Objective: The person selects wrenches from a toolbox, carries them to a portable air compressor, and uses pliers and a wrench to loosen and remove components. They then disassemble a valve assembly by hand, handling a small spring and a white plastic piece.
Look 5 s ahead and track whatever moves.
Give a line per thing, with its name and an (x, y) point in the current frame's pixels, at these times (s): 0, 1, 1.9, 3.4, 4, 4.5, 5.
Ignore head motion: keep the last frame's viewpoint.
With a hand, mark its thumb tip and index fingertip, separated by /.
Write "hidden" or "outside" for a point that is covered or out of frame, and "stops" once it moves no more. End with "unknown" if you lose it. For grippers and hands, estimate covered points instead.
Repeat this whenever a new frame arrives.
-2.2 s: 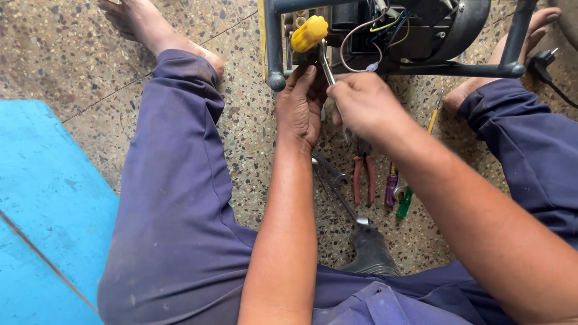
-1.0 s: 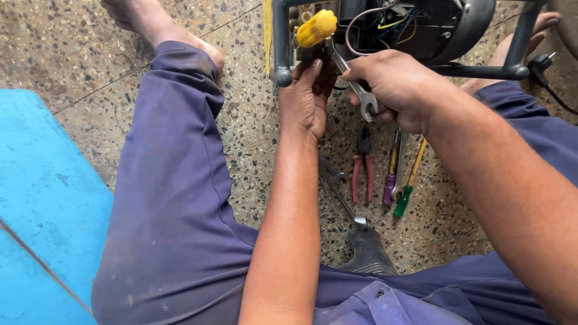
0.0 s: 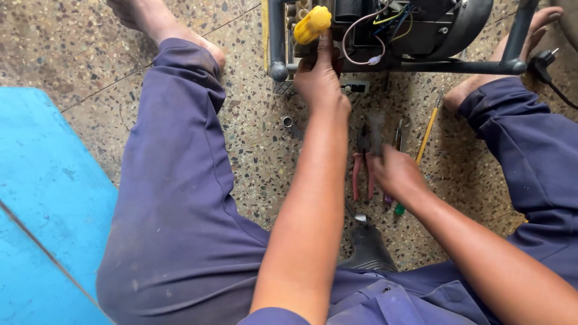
silver open-ended wrench: (377, 147) (422, 122) (436, 115) (453, 150) stops
left hand: (325, 35)/(322, 35) (282, 42)/(290, 49) (286, 54)/(288, 59) (339, 152)/(345, 141) (345, 152)/(352, 142) (345, 153)/(353, 143) (344, 155)/(352, 147)
right hand: (374, 160)/(378, 161) (416, 133)/(422, 131) (414, 116)/(421, 116) (353, 59)/(353, 60) (354, 59)/(354, 58) (347, 58)/(346, 58) (341, 59)/(341, 58)

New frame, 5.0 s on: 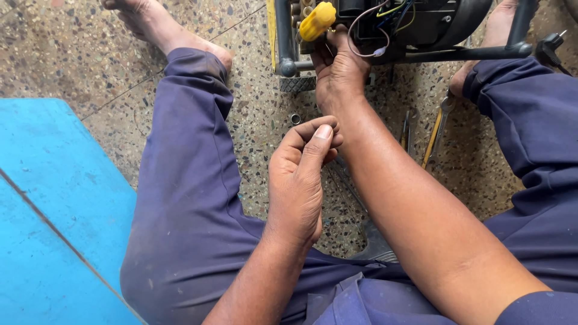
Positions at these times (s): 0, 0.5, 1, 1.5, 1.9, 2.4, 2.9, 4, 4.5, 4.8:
left hand: (323, 130)/(335, 121) (321, 133)/(332, 124) (320, 135)/(330, 127) (322, 135)/(332, 128) (322, 135)/(331, 128) (288, 84)/(272, 65) (293, 74)/(272, 50) (306, 40)/outside (296, 23)/outside (294, 30)/(283, 1)
right hand: (336, 27)/(338, 27) (332, 31)/(333, 33) (333, 32)/(333, 34) (336, 38)/(341, 37) (346, 45)/(342, 45) (325, 48)/(328, 45) (323, 49)/(326, 44) (320, 35)/(324, 35) (313, 30)/(317, 29) (304, 37)/(306, 35)

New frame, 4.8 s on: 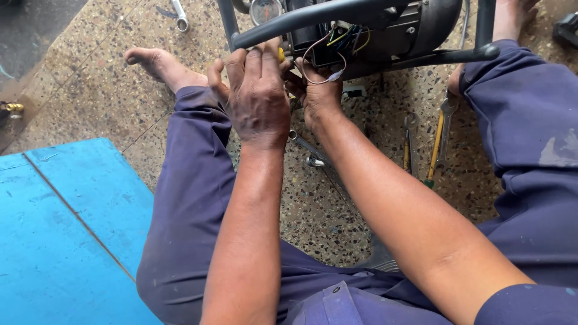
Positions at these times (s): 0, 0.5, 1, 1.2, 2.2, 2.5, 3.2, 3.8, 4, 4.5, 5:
portable compressor with tubular frame and yellow knob: (361, 28) (361, 28) (361, 28) (361, 28) (361, 28) (361, 28) (368, 23) (369, 8) outside outside outside
small brass valve fitting: hidden hidden hidden hidden (323, 99) (363, 119) (377, 118) stops
left hand: (278, 61)/(266, 37) (289, 66)/(263, 49) (298, 54)/(260, 50) (291, 53)/(265, 38) (286, 48)/(267, 37) (282, 44)/(266, 25) (259, 92)/(262, 76) (237, 54)/(242, 64) outside/(238, 3) outside outside
right hand: (298, 60)/(302, 58) (303, 63)/(303, 61) (304, 60)/(305, 58) (306, 58)/(307, 57) (311, 95)/(311, 90) (356, 119)/(364, 115) (450, 78)/(460, 67) outside/(512, 9) outside outside outside

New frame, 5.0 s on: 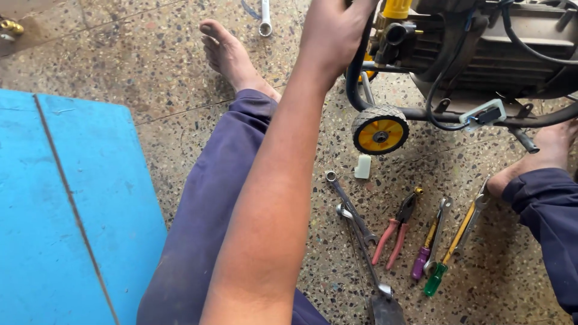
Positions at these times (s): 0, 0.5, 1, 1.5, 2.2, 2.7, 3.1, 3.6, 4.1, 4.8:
portable compressor with tubular frame and yellow knob: (474, 50) (444, 52) (435, 62) (386, 67) (345, 39) (386, 42) (418, 44) (442, 35) (438, 41) (438, 50)
red-handled pliers: (397, 229) (397, 229) (397, 229) (397, 229) (397, 229) (397, 229) (356, 250) (301, 104) (277, 69) (271, 66)
left hand: outside/(374, 3) (334, 53)/(319, 25) (354, 97)/(331, 64) (322, 104)/(283, 75) (255, 24)/(219, 9) unknown
right hand: (525, 51)/(520, 72) (529, 53)/(531, 69) (535, 46)/(543, 56) (512, 39)/(525, 45) (481, 80)/(494, 83) (345, 218)/(374, 216) (355, 235)/(381, 240) (378, 101)/(361, 130) (367, 69)/(354, 118) (354, 81)/(345, 103)

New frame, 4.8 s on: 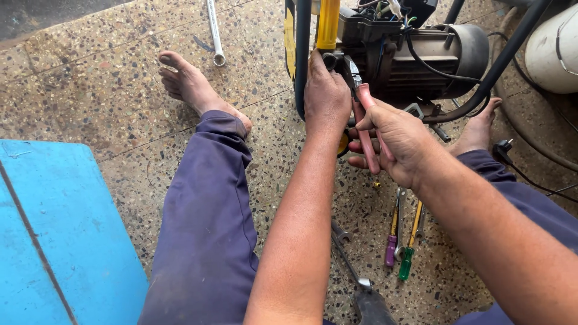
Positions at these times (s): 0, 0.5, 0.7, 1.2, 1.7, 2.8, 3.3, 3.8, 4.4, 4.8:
portable compressor with tubular frame and yellow knob: (399, 60) (398, 59) (399, 58) (398, 62) (397, 60) (440, 75) (410, 84) (413, 73) (411, 57) (404, 58)
red-handled pliers: (365, 104) (358, 103) (361, 102) (364, 107) (373, 109) (411, 145) (436, 195) (563, 77) outside outside
left hand: (330, 71)/(311, 48) (329, 75)/(310, 51) (339, 64)/(312, 49) (335, 66)/(312, 53) (329, 64)/(313, 49) (344, 71)/(337, 51) (326, 75)/(307, 55) (317, 45)/(300, 52) (309, 82)/(304, 93) (314, 74)/(304, 88)
right hand: (361, 96)/(352, 114) (360, 89)/(346, 108) (362, 115)/(352, 100) (345, 130)/(342, 92) (358, 120)/(348, 119) (356, 182)/(345, 142) (393, 221)/(395, 202) (489, 99)/(484, 103) (504, 9)/(494, 23) (496, 13)/(485, 28)

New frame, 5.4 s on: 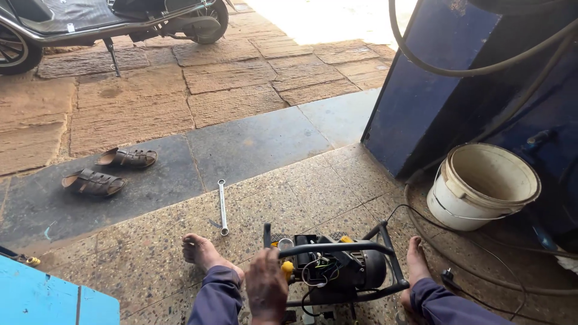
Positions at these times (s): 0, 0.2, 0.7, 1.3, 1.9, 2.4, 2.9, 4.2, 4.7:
portable compressor with tubular frame and yellow knob: (331, 271) (328, 273) (318, 260) (297, 274) stops
red-handled pliers: (355, 273) (339, 287) (301, 322) (278, 307) (272, 311) (266, 306) (268, 306) (267, 310) (258, 311)
left hand: (278, 265)/(271, 245) (284, 270)/(278, 254) (282, 261)/(273, 237) (264, 258)/(261, 243) (260, 262)/(258, 248) (257, 260)/(254, 247) stops
right hand: (417, 231)/(413, 244) (404, 225)/(398, 239) (307, 305)/(299, 320) outside/(271, 317) outside/(270, 306) outside/(266, 305) outside/(269, 300) outside/(266, 303) outside/(262, 306)

